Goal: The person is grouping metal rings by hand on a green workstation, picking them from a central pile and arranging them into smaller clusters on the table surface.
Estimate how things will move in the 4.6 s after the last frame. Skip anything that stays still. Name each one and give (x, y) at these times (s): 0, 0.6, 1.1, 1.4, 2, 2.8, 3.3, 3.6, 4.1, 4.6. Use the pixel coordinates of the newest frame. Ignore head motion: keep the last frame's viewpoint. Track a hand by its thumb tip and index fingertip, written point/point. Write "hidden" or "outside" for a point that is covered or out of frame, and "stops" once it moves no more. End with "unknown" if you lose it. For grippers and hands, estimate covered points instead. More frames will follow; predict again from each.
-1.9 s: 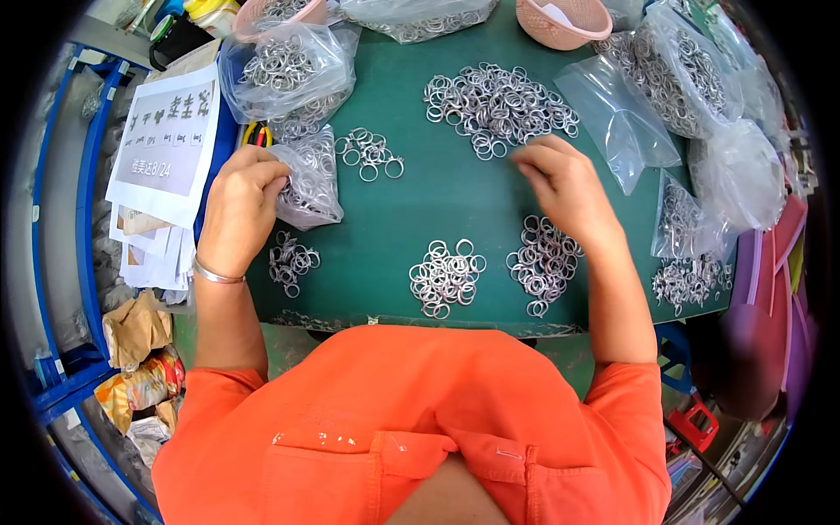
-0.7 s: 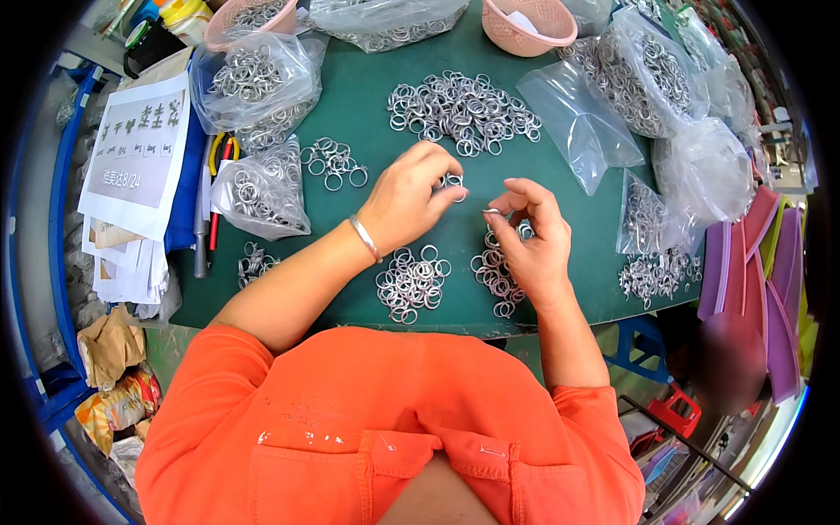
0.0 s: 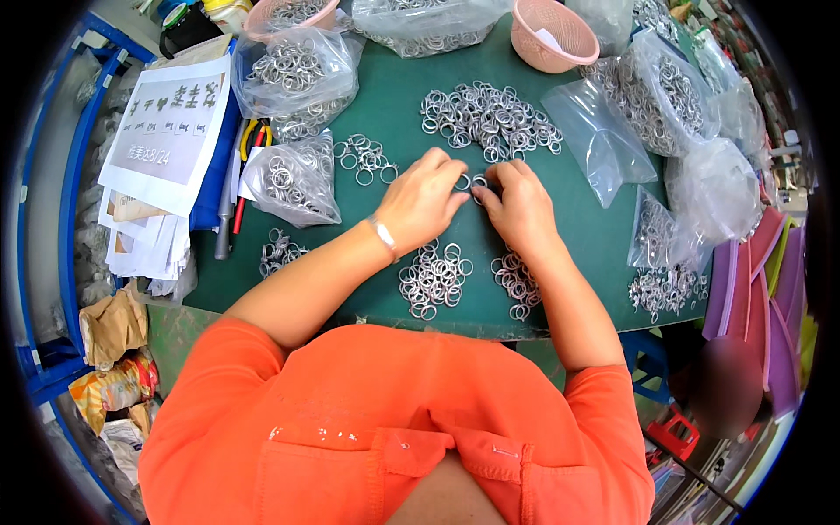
silver metal ring: (462, 182) (466, 197) (486, 215) (485, 217) (490, 241) hidden hidden hidden hidden hidden
silver metal ring: (478, 189) (489, 210) (490, 223) (492, 239) (497, 243) hidden hidden hidden hidden hidden
silver metal ring: (479, 180) (479, 180) (479, 180) (479, 180) (479, 180) (474, 194) (494, 221) hidden hidden hidden
silver metal ring: (480, 197) (480, 197) (480, 197) (480, 197) (480, 197) (487, 207) (497, 224) (545, 238) hidden hidden
left hand: (460, 197)/(461, 179) (468, 205)/(463, 190) (475, 221)/(474, 211) (479, 217)/(478, 212) (482, 233)/(487, 228) (470, 199)/(468, 175) (490, 237)/(489, 193) (467, 197)/(462, 171) (434, 147)/(437, 123) (462, 188)/(465, 148)
right hand: (485, 188)/(492, 181) (496, 214)/(497, 199) (490, 226)/(496, 215) (492, 234)/(507, 218) (496, 240)/(493, 225) (489, 209)/(492, 194) (491, 224)/(488, 210) (549, 238)/(542, 230) (518, 273)/(517, 261) (501, 200)/(488, 175)

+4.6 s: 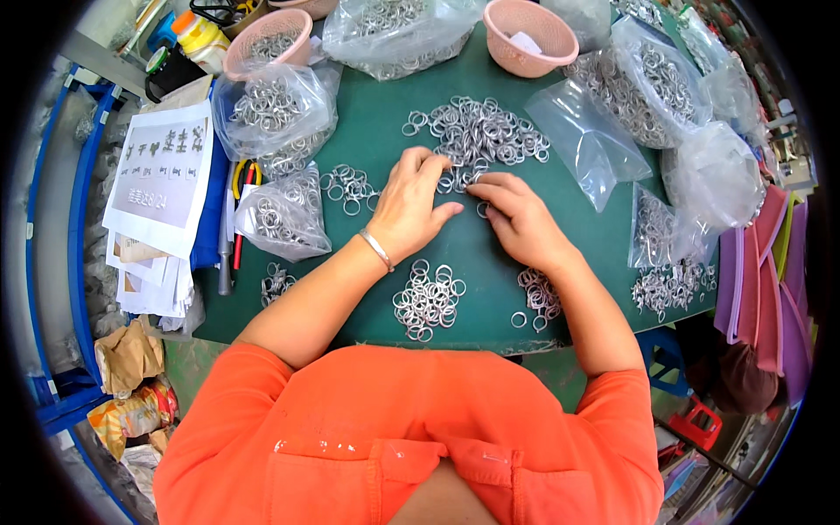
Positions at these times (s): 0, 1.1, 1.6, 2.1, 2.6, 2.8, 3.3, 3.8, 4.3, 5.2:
silver metal ring: hidden (523, 204) (475, 272) hidden hidden hidden hidden hidden hidden hidden
silver metal ring: hidden hidden hidden hidden hidden (491, 209) (505, 217) (461, 285) hidden hidden
silver metal ring: hidden hidden hidden hidden hidden hidden hidden hidden (487, 221) (496, 253)
silver metal ring: hidden hidden hidden hidden hidden hidden (493, 229) (493, 229) (490, 237) (517, 252)
left hand: (451, 205)/(450, 165) (493, 194)/(492, 187) (460, 219)/(461, 197) (455, 248)/(459, 219) (478, 221)/(485, 203) (472, 220)/(479, 207) (481, 221)/(488, 205) (487, 215)/(491, 203) (480, 223)/(480, 214) (485, 254)/(487, 247)
right hand: (491, 214)/(475, 190) (526, 205)/(530, 188) (482, 270)/(477, 258) (480, 254)/(476, 242) (525, 232)/(519, 221) (496, 212)/(498, 200) (505, 220)/(515, 203) (478, 286)/(470, 278) (492, 236)/(496, 227) (517, 254)/(541, 228)

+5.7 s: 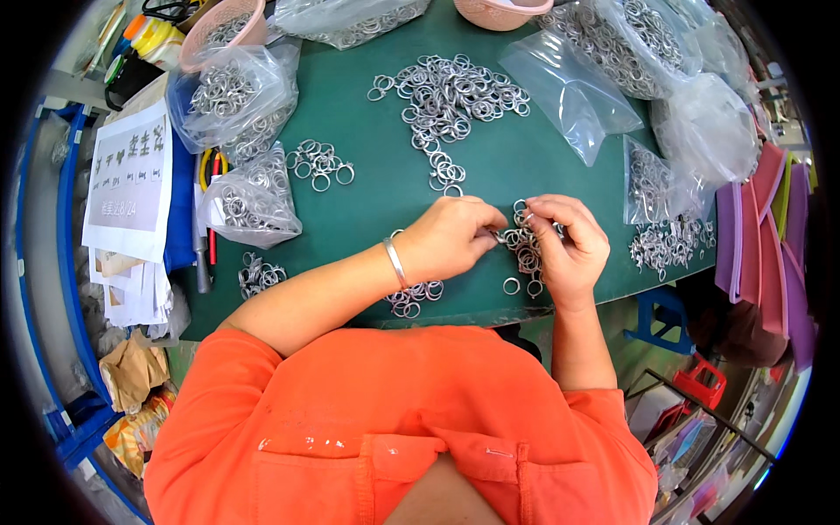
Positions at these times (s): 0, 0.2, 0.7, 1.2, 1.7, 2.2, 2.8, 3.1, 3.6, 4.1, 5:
silver metal ring: hidden hidden hidden hidden hidden hidden hidden hidden (484, 184) (463, 200) (495, 202)
left hand: (493, 241)/(500, 226) (483, 229)/(484, 215) (429, 181)/(421, 171) (419, 178)/(423, 167) (198, 90)/(197, 68) (438, 177)/(435, 167) (421, 183)/(425, 174) (418, 187)/(418, 175) (437, 183)/(441, 176) (438, 191)/(438, 180) (447, 201)/(450, 188)
right hand: (534, 216)/(536, 205) (493, 229)/(486, 221) (460, 182)/(459, 162) (436, 181)/(437, 171) (493, 161)/(492, 154) (473, 168)/(473, 159) (502, 206)/(504, 197) (483, 194)/(482, 187) (480, 182)/(474, 176) (475, 194)/(466, 184) (492, 197)/(487, 192)

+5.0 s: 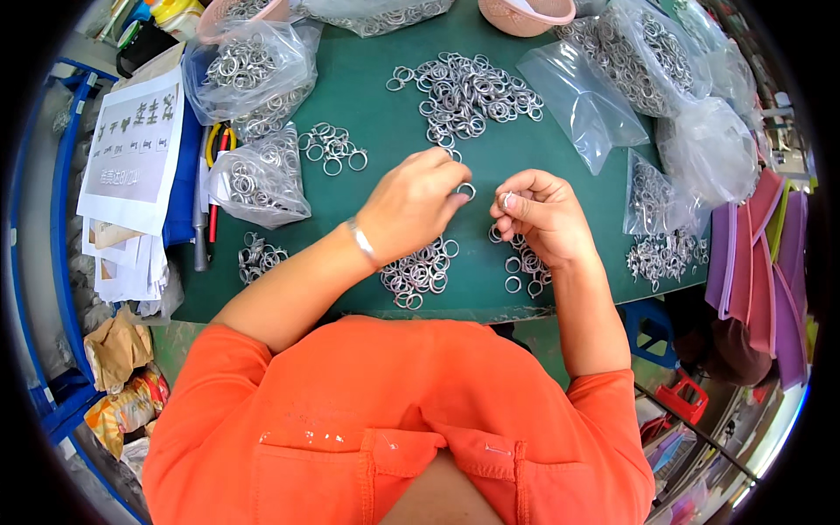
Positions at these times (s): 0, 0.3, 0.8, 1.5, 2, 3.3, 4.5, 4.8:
silver metal ring: (505, 201) (518, 230) hidden hidden hidden hidden hidden hidden
silver metal ring: hidden hidden hidden (444, 172) (464, 190) (293, 175) hidden hidden
silver metal ring: hidden hidden hidden (465, 172) (475, 189) hidden hidden hidden
left hand: (458, 196)/(463, 183) (466, 196)/(467, 183) (427, 166)/(430, 158) (440, 178)/(434, 168) (460, 198)/(461, 182) (290, 182)/(289, 172) (465, 188)/(462, 167) (454, 181)/(455, 168)
right hand: (503, 195)/(498, 190) (518, 224)/(517, 212) (515, 218)/(511, 211) (469, 170)/(465, 164) (472, 189)/(467, 181) (470, 173)/(457, 156) (473, 182)/(475, 174) (479, 190)/(479, 180)

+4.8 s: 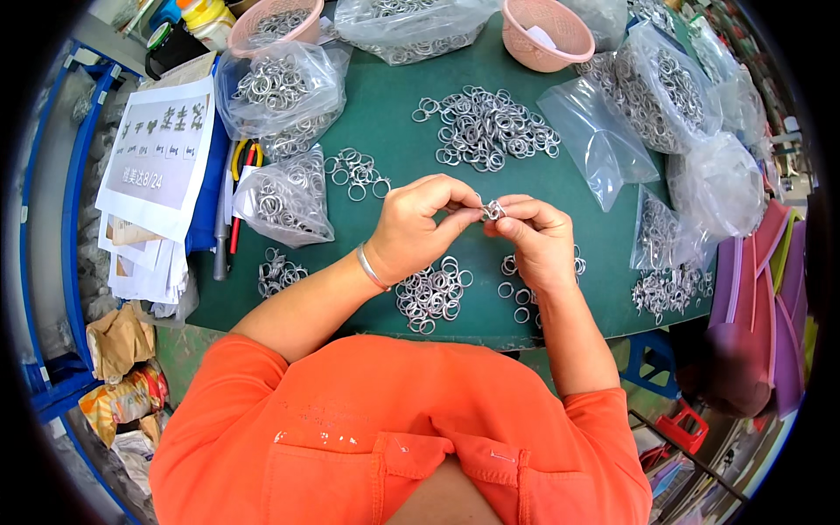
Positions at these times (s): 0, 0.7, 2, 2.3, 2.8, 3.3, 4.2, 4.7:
silver metal ring: (487, 211) hidden (480, 212) (486, 229) hidden hidden hidden hidden
silver metal ring: (496, 210) (483, 231) (512, 234) (532, 246) (503, 246) (546, 266) hidden hidden
left hand: (472, 214)/(474, 202) (473, 225)/(487, 213) (474, 214)/(477, 204) (475, 229)/(479, 206) (463, 197)/(465, 187) (464, 206)/(471, 189) (482, 204)/(485, 181) (493, 191)/(495, 172)
right hand: (495, 224)/(496, 214) (488, 223)/(474, 222) (511, 229)/(506, 220) (528, 239)/(518, 229) (503, 243)/(493, 237) (555, 262)/(550, 255) (503, 207)/(502, 197) (507, 205)/(505, 192)

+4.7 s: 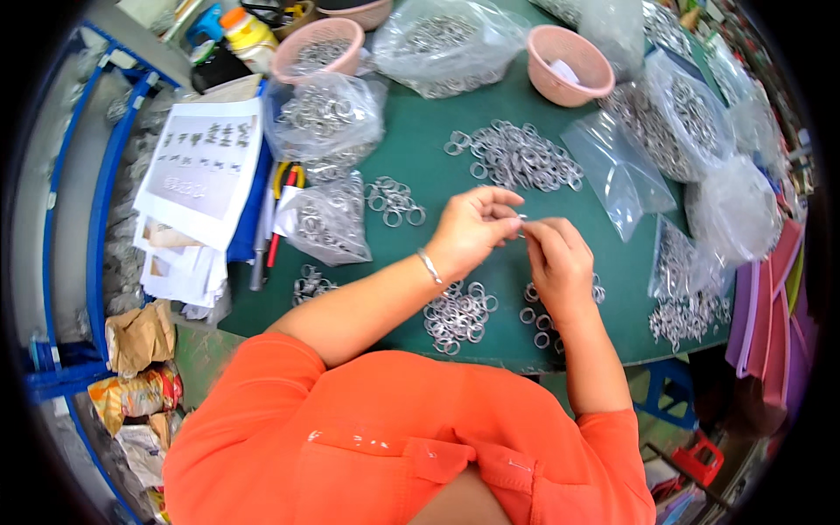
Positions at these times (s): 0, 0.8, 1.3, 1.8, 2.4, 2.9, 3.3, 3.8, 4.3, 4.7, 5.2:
silver metal ring: (522, 234) (539, 244) hidden hidden hidden hidden hidden hidden hidden hidden hidden
silver metal ring: hidden hidden hidden hidden (503, 221) (510, 238) (519, 247) hidden hidden hidden hidden
silver metal ring: hidden hidden hidden hidden (509, 238) (535, 252) (531, 255) (565, 277) hidden hidden hidden
left hand: (518, 221)/(520, 204) (431, 106)/(429, 87) (466, 286)/(470, 278) (488, 229)/(489, 209) (493, 218)/(497, 205) (508, 237)/(507, 222) (513, 251)/(511, 229) (476, 227)/(481, 204) (476, 236)/(475, 226) (468, 221)/(475, 211) (504, 261)/(510, 250)
right hand: (530, 235)/(529, 223) (540, 241)/(538, 230) (520, 221)/(518, 218) (512, 230)/(513, 220) (541, 253)/(537, 244) (533, 251)/(531, 242) (530, 255)/(529, 242) (573, 278)/(567, 266) (506, 233)/(502, 226) (506, 246)/(504, 236) (500, 263)/(500, 248)

